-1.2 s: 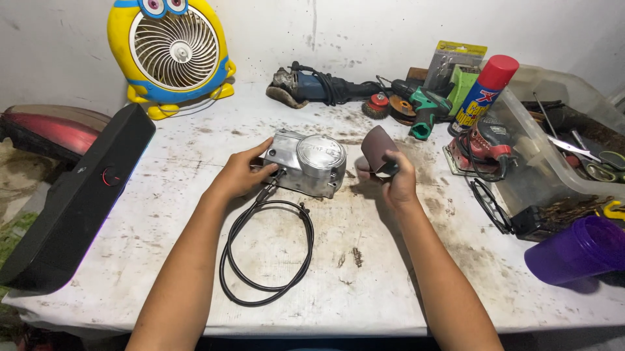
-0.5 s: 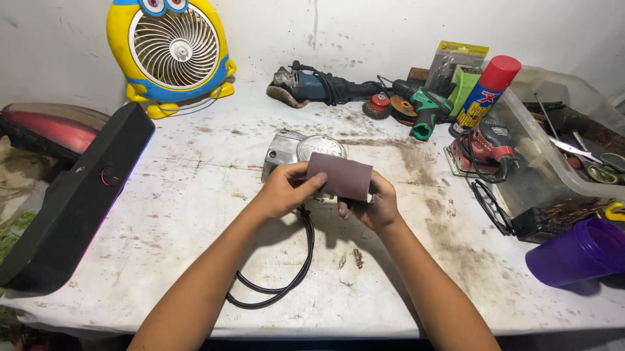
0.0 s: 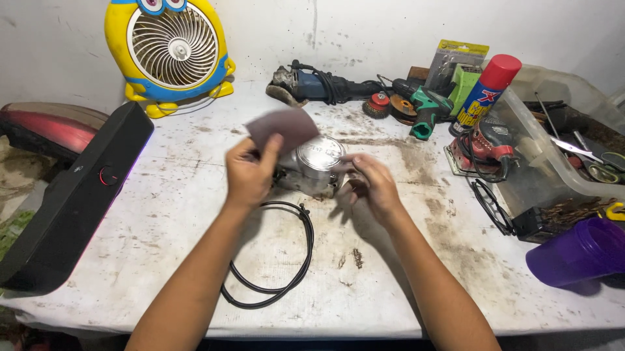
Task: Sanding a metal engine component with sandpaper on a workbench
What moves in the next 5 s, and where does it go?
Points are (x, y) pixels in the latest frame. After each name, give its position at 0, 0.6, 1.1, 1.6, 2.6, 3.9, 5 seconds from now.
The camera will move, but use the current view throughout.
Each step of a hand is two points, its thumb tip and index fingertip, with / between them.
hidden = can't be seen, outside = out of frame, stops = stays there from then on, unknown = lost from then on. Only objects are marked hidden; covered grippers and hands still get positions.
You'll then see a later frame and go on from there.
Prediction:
maroon sandpaper sheet: (283, 130) (268, 118) (246, 106) (193, 96) (286, 124) (291, 120) (312, 127)
silver metal engine cover: (311, 163) (311, 163) (311, 163) (311, 163) (318, 145) (331, 128) (344, 168)
coiled black cable: (269, 253) (269, 253) (269, 253) (298, 177) (381, 72) (366, 176) (404, 73)
left hand: (289, 136)/(291, 148) (265, 128)/(271, 131) (247, 124)/(242, 103) (195, 107)/(202, 104) (298, 129)/(291, 127) (314, 127)/(299, 136) (329, 131)/(314, 137)
right hand: (358, 159)/(344, 159) (316, 199)/(319, 148) (302, 303)/(282, 258) (335, 167)/(332, 164) (428, 81)/(407, 99) (371, 143)/(363, 137) (398, 119)/(395, 146)

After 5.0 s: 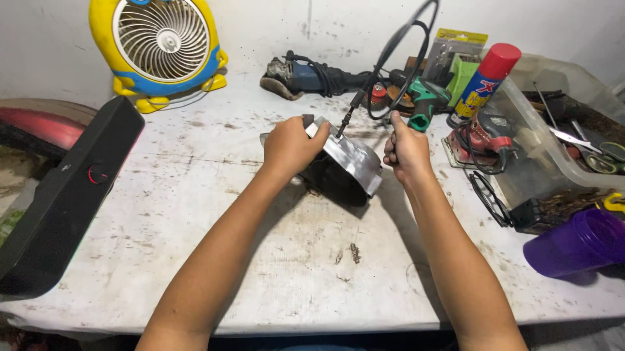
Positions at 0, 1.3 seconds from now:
maroon sandpaper sheet: (307, 121) (293, 150)
coiled black cable: (400, 63) (423, 198)
left hand: (325, 124)/(309, 131) (336, 185)/(320, 142)
right hand: (395, 111)/(392, 139) (342, 163)/(354, 144)

